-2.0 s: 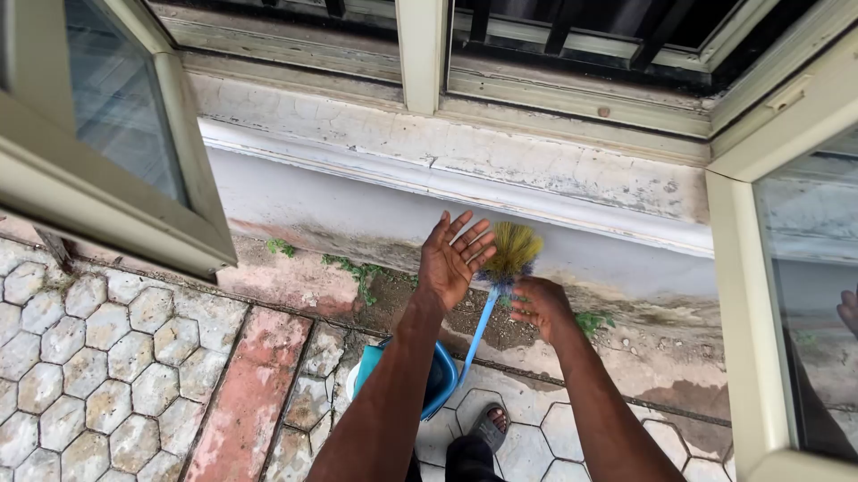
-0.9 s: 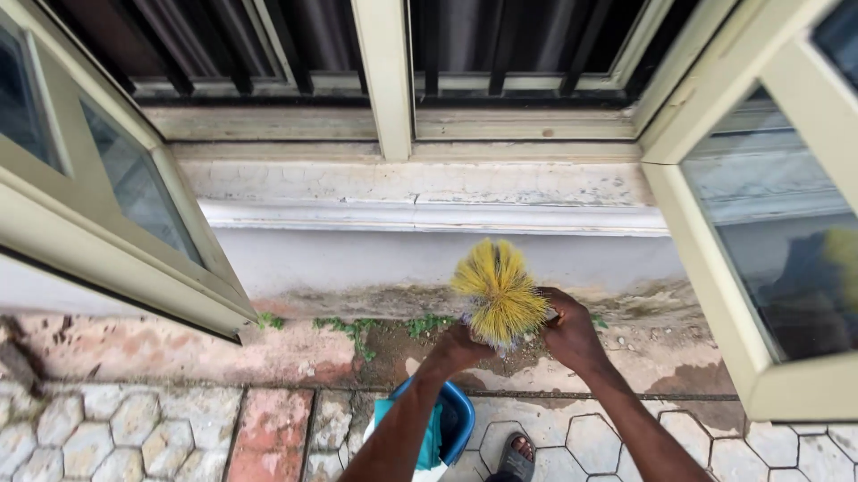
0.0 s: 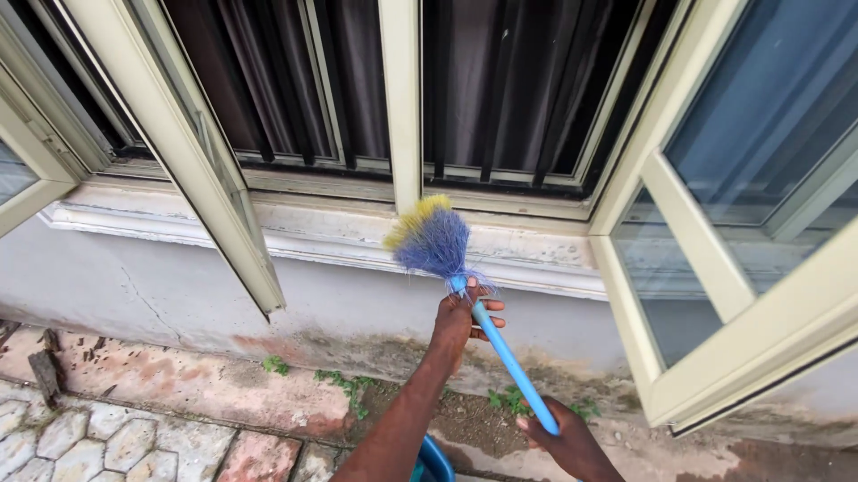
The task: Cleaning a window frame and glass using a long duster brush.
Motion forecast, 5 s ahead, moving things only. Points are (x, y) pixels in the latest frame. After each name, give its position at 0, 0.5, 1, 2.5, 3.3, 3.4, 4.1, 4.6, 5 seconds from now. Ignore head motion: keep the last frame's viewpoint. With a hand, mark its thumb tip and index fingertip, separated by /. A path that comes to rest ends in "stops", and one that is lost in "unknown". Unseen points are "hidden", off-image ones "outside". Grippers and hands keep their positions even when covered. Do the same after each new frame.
long blue duster brush with yellow-tipped bristles: (459, 284) (549, 183) (534, 58) (567, 54) outside outside outside outside outside
left hand: (473, 281)/(488, 296) (573, 213)/(555, 202) (522, 79)/(537, 94) (593, 80)/(562, 112) outside outside outside outside outside
right hand: (521, 423)/(523, 406) (556, 241)/(531, 239) (544, 109)/(521, 123) (557, 124)/(541, 123) outside outside outside outside outside

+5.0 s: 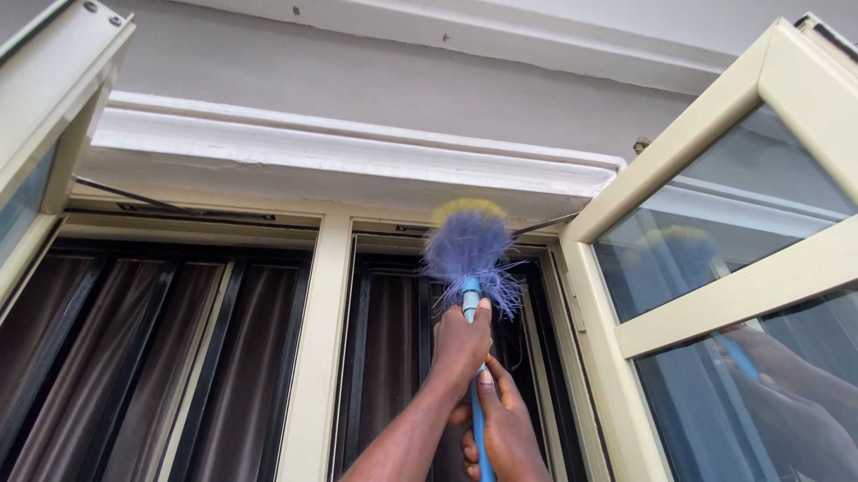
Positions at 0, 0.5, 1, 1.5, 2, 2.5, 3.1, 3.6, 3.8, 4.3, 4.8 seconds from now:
long blue duster brush with yellow-tipped bristles: (471, 288) (473, 263) (540, 216) (490, 200) (484, 188) (496, 196) (532, 223) (483, 215) (364, 215) (257, 216) (162, 207)
left hand: (483, 300)/(476, 326) (474, 270)/(450, 259) (480, 250)/(450, 252) (488, 223)/(462, 232) (496, 202)/(461, 210) (502, 204)/(464, 212) (500, 198)/(460, 209) (441, 207)/(439, 263) (390, 248)/(387, 283) (277, 271)/(272, 288) (173, 287)/(158, 328)
right hand: (484, 367)/(480, 361) (479, 339)/(486, 314) (537, 288)/(540, 267) (503, 269)/(497, 254) (503, 256)/(501, 236) (511, 269)/(503, 264) (528, 280)/(518, 278) (482, 273)/(477, 264) (399, 282)/(388, 269) (247, 404)/(299, 358) (189, 353)/(216, 324)

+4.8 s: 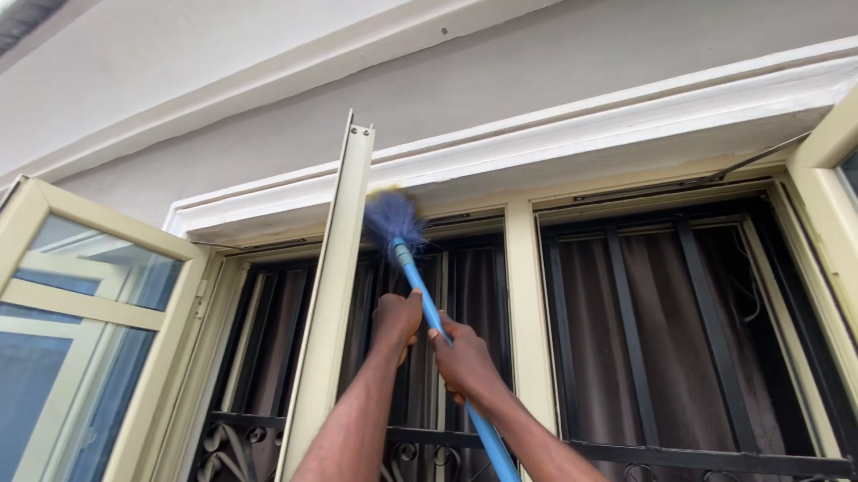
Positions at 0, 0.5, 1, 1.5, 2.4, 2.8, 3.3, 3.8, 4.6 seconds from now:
long blue duster brush with yellow-tipped bristles: (398, 245) (418, 248) (468, 235) (638, 184) (768, 87) (504, 143) (390, 196) (595, 153) (728, 96)
left hand: (417, 290)/(417, 314) (439, 287)/(438, 311) (515, 288)/(508, 309) (562, 257)/(547, 274) (797, 217)/(751, 242) (524, 221)/(521, 240) (421, 222)/(411, 229) (623, 191)/(595, 202) (675, 203)/(638, 223)
right hand: (434, 330)/(444, 309) (457, 348)/(465, 324) (502, 358)/(510, 330) (689, 317)/(697, 290) (806, 208)/(809, 193) (542, 237)/(540, 251) (436, 278)/(433, 279) (654, 267)/(655, 266) (729, 235)/(737, 215)

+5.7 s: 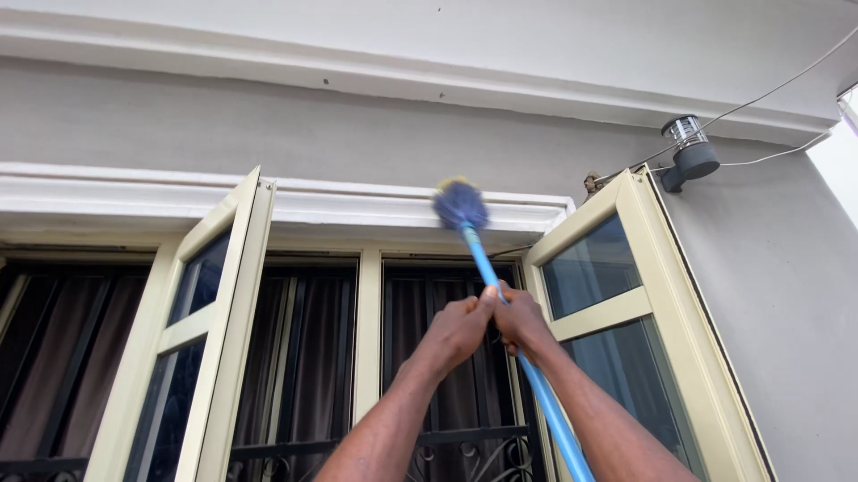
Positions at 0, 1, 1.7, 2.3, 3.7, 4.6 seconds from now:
long blue duster brush with yellow-tipped bristles: (466, 228) (515, 177) (703, 153) (687, 245) (647, 265) (648, 264)
left hand: (491, 289)/(485, 329) (534, 238)/(546, 292) (792, 244)/(781, 282) (743, 299)/(718, 331) (663, 292)/(628, 301) (668, 284)/(619, 295)
right hand: (499, 297)/(497, 291) (553, 256)/(553, 245) (794, 271)/(764, 267) (740, 317)/(718, 326) (683, 330)/(666, 313) (678, 331)/(664, 309)

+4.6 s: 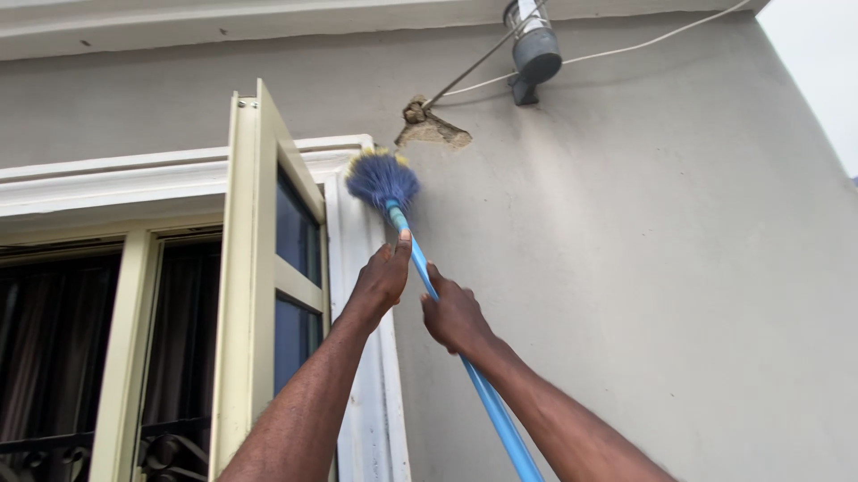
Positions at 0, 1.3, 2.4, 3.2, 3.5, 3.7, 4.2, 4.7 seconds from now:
long blue duster brush with yellow-tipped bristles: (391, 206) (383, 210) (433, 197) (423, 247) (453, 245) (464, 229) (456, 263) (445, 250)
left hand: (407, 231)/(388, 252) (378, 218)/(384, 240) (427, 237)/(392, 246) (462, 235)/(426, 246) (473, 231)/(434, 243) (486, 238)/(442, 257) (473, 293)/(459, 303) (470, 288)/(459, 303)
right hand: (424, 295)/(433, 263) (422, 287)/(430, 256) (488, 280)/(485, 250) (484, 329)/(484, 299) (525, 345)/(512, 314) (522, 311)/(511, 282) (526, 349)/(508, 317) (480, 301)/(475, 276)

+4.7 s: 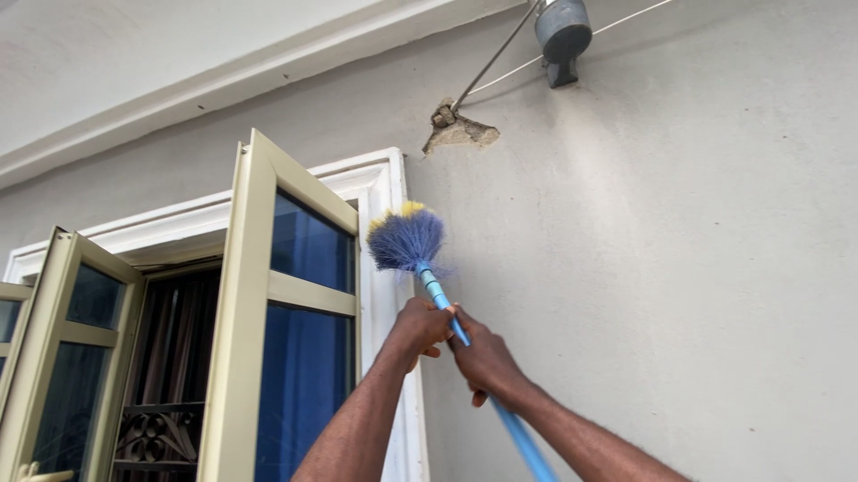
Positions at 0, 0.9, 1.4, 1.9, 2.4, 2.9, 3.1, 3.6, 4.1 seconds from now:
long blue duster brush with yellow-tipped bristles: (425, 272) (412, 249) (416, 308) (429, 366) (434, 368) (460, 338) (454, 394) (440, 457) (390, 473)
left hand: (454, 311)/(448, 325) (401, 300)/(386, 299) (392, 321)/(388, 303) (372, 412)/(341, 381) (408, 416)/(356, 362) (428, 432)/(425, 365) outside outside outside
right hand: (451, 330)/(460, 298) (445, 301)/(444, 265) (460, 363)/(449, 332) (481, 433)/(468, 404) (498, 428)/(482, 408) (487, 414)/(493, 383) (499, 468)/(493, 432) outside outside

